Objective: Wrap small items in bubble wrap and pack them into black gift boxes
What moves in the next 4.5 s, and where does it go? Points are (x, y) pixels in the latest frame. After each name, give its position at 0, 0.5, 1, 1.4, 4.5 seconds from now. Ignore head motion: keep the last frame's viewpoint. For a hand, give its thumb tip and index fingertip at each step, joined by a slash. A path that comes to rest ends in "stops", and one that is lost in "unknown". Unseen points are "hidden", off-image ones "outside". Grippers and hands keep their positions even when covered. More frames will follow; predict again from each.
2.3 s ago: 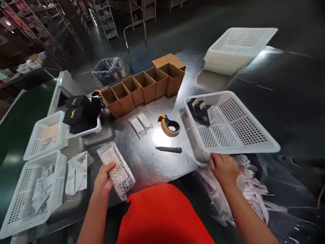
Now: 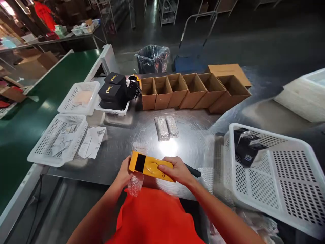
yellow tape dispenser: (151, 167) (150, 175) (154, 180) (153, 177) (159, 170)
right hand: (155, 166)/(164, 172) (157, 176)/(170, 178) (163, 180)/(173, 181) (161, 177)/(171, 179) (168, 169)/(173, 168)

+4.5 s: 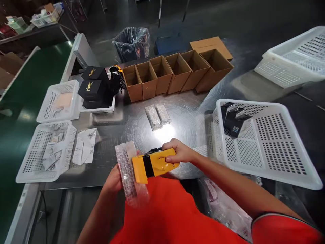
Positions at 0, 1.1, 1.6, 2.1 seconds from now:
bubble-wrapped small box: (130, 173) (127, 170) (132, 159) (124, 150)
yellow tape dispenser: (155, 164) (153, 158) (163, 147) (179, 130)
left hand: (129, 162)/(131, 161) (133, 161)/(128, 153) (141, 156)/(132, 147) (122, 148)/(114, 141)
right hand: (163, 161)/(169, 158) (153, 155)/(165, 155) (161, 144)/(175, 145) (178, 127)/(188, 131)

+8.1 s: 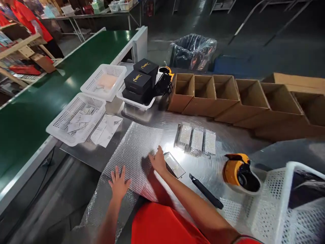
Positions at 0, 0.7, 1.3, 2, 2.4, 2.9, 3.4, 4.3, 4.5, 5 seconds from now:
small black and white box: (174, 165) (167, 150) (140, 137) (145, 147) (144, 148) (140, 139) (139, 138) (139, 137) (140, 138) (141, 139)
large bubble wrap sheet: (129, 169) (134, 164) (135, 161) (135, 161) (135, 161) (135, 161) (135, 161) (135, 161) (135, 161) (135, 158)
left hand: (128, 177)/(123, 167) (134, 179)/(134, 163) (133, 182)/(134, 165) (134, 181)/(134, 166) (134, 181)/(133, 166) (134, 181)/(134, 165) (134, 181)/(134, 165) (134, 181)/(135, 165) (136, 166)/(135, 159) (139, 151)/(143, 142)
right hand: (151, 153)/(153, 148) (166, 157)/(169, 148) (142, 142)/(142, 136) (149, 139)/(137, 146) (148, 140)/(140, 144) (139, 143)/(141, 137) (140, 143)/(139, 137) (137, 143)/(138, 136) (145, 133)/(145, 128) (148, 129)/(148, 130)

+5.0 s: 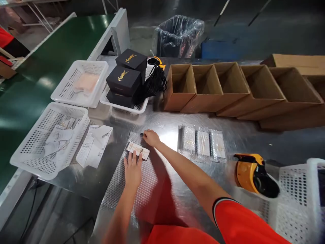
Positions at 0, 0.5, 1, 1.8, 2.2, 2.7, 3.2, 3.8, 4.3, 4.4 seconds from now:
black utility knife: (218, 205) (218, 205) (218, 205) (169, 181) (151, 171) (145, 189) (143, 196) (142, 194) (147, 177) (150, 170)
large bubble wrap sheet: (133, 176) (132, 183) (134, 184) (132, 190) (130, 189) (129, 191) (128, 192) stops
left hand: (137, 168)/(141, 154) (136, 168)/(140, 155) (138, 164)/(139, 154) (151, 197)/(149, 183) (154, 196)/(149, 186) (157, 210)/(152, 198) (153, 216)/(148, 204) (150, 219)/(145, 206) stops
right hand: (144, 137)/(144, 137) (138, 151)/(138, 151) (179, 160)/(176, 156) (173, 174)/(171, 170) (149, 176)/(150, 169) (143, 199)/(145, 188) (141, 204)/(143, 193) (138, 207)/(141, 196) (144, 188)/(145, 179) (147, 180)/(148, 173)

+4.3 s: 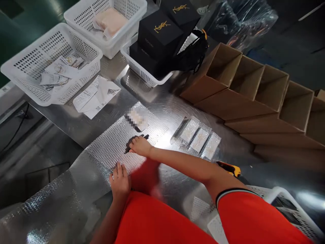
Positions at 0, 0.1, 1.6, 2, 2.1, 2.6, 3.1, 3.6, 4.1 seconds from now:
black utility knife: (137, 144) (142, 139) (189, 178) stops
large bubble wrap sheet: (113, 149) (112, 149) (115, 139) stops
bubble wrap offcut strip: hidden hidden (145, 164) (108, 199) (70, 242) hidden hidden hidden hidden
left hand: (125, 174)/(124, 165) (126, 174)/(124, 165) (138, 171)/(139, 161) unknown
right hand: (129, 151)/(133, 146) (135, 147)/(138, 142) (165, 152)/(161, 143) outside/(64, 223) outside (151, 167)/(148, 166) (135, 126)/(140, 116) (137, 123)/(137, 116) (136, 122)/(136, 115)

